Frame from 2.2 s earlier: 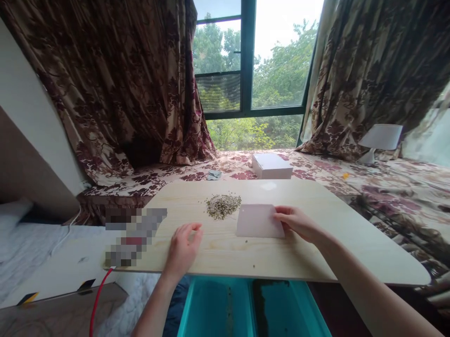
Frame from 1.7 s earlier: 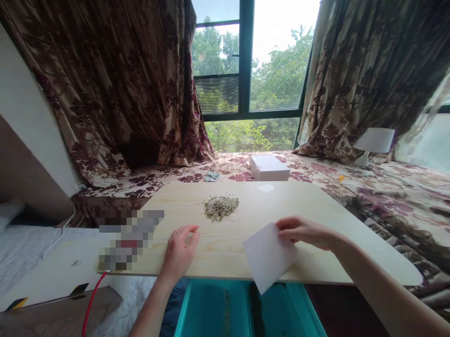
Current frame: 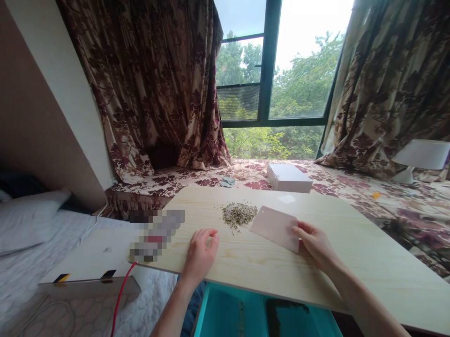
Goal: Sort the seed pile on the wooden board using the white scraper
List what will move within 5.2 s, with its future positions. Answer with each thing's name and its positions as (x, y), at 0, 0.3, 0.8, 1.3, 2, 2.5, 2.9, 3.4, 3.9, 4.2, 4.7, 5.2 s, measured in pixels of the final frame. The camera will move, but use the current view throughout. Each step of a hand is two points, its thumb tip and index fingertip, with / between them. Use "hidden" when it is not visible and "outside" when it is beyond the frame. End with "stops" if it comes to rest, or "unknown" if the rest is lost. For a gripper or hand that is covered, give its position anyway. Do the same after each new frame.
white plastic scraper: (276, 227) (274, 230) (262, 242) (273, 239) (268, 235) (269, 240) (260, 278) (270, 228) (258, 243) (258, 273) (272, 224) (267, 228)
right hand: (290, 227)/(285, 223) (289, 228)/(283, 225) (277, 238)/(273, 236) (288, 235)/(284, 233) (280, 231)/(276, 228) (284, 236)/(278, 233) (275, 262)/(269, 260) (283, 225)/(280, 221) (272, 236)/(266, 236) (272, 258)/(267, 257) (286, 223)/(284, 220) (282, 225)/(278, 222)

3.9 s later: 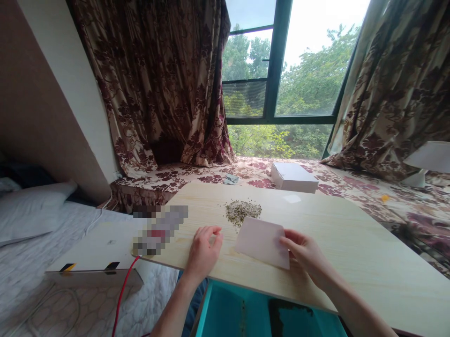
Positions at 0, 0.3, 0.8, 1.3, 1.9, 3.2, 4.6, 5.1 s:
white plastic scraper: (263, 242) (263, 272) (278, 223) (273, 228) (270, 231) (253, 253) (272, 221) (279, 224)
right hand: (278, 236)/(272, 235) (279, 259)/(273, 257) (293, 223)/(290, 220) (288, 225)/(284, 222) (286, 229)/(280, 225) (268, 246)/(262, 244) (286, 217)/(282, 215) (293, 221)/(288, 218)

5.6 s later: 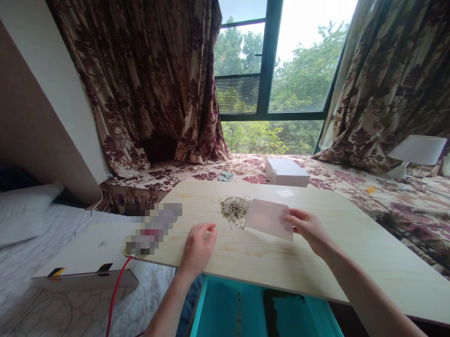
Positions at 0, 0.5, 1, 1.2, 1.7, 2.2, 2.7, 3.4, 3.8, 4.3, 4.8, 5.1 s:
white plastic scraper: (269, 219) (269, 220) (270, 222) (270, 225) (264, 219) (262, 217) (264, 217) (260, 217) (253, 218) (264, 248) (277, 220) (265, 217)
left hand: (214, 230)/(216, 226) (214, 229)/(216, 227) (214, 229)/(216, 227) (213, 229)/(215, 227) (214, 229)/(216, 226) (213, 230)/(216, 227) (210, 232)/(202, 214) (211, 230)/(210, 219) (211, 230)/(211, 221) stops
right hand: (284, 217)/(278, 213) (284, 217)/(278, 213) (285, 219)/(279, 215) (283, 220)/(277, 215) (277, 215)/(273, 211) (274, 213)/(269, 209) (277, 213)/(273, 209) (271, 212)/(268, 209) (263, 212)/(260, 210) (274, 232)/(268, 230) (293, 216)/(288, 214) (277, 215)/(274, 210)

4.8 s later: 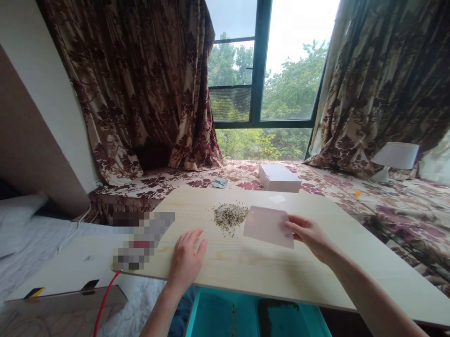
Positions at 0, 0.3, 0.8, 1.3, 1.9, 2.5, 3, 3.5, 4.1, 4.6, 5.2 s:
white plastic scraper: (269, 227) (257, 224) (257, 230) (257, 227) (253, 228) (255, 231) (254, 233) (248, 231) (249, 233) (249, 231) (243, 234)
right hand: (283, 222)/(278, 220) (269, 221)/(266, 216) (269, 224)/(265, 223) (269, 223)/(265, 221) (265, 223)/(262, 221) (268, 226)/(263, 222) (266, 227)/(262, 224) (260, 226)/(258, 224) (263, 227)/(259, 224) (262, 226)/(258, 223) (257, 228)/(254, 227)

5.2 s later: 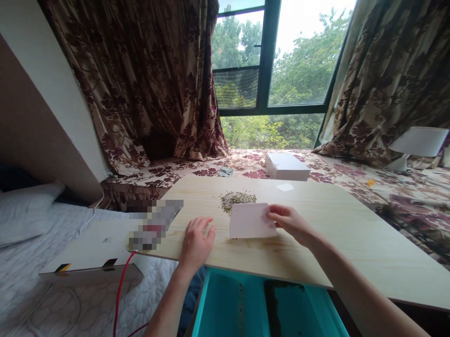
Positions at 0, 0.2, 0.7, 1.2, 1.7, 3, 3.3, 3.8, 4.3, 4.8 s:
white plastic scraper: (252, 221) (248, 219) (230, 234) (287, 278) (257, 227) (260, 222) (260, 219) (257, 227) (261, 216) (258, 217)
left hand: (212, 225)/(214, 219) (213, 225)/(214, 219) (197, 216)/(201, 215) (209, 218)/(210, 216) (209, 220)/(211, 218) stops
right hand: (266, 215)/(262, 214) (262, 212)/(258, 211) (246, 219)/(238, 218) (293, 250)/(292, 251) (272, 223)/(268, 219) (275, 218)/(271, 214) (275, 216)/(271, 211) (271, 225)/(267, 221) (277, 214)/(272, 209) (272, 215)/(267, 211)

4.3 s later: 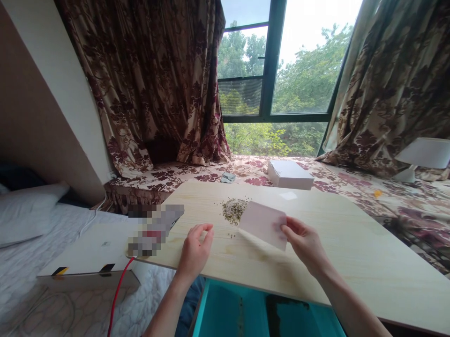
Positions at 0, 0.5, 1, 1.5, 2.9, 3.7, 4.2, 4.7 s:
white plastic scraper: (264, 225) (260, 226) (248, 223) (241, 214) (240, 264) (299, 239) (294, 244) (295, 235)
left hand: (212, 229)/(214, 226) (211, 229)/(214, 227) (210, 228)/(213, 226) (193, 224)/(198, 222) (188, 226)/(193, 224) (218, 234)/(221, 230) stops
right hand: (280, 224)/(274, 219) (275, 224)/(270, 221) (264, 220)/(259, 217) (261, 213)/(256, 211) (249, 233)/(245, 235) (316, 234)/(309, 232) (305, 233)/(297, 232) (311, 228)/(303, 227)

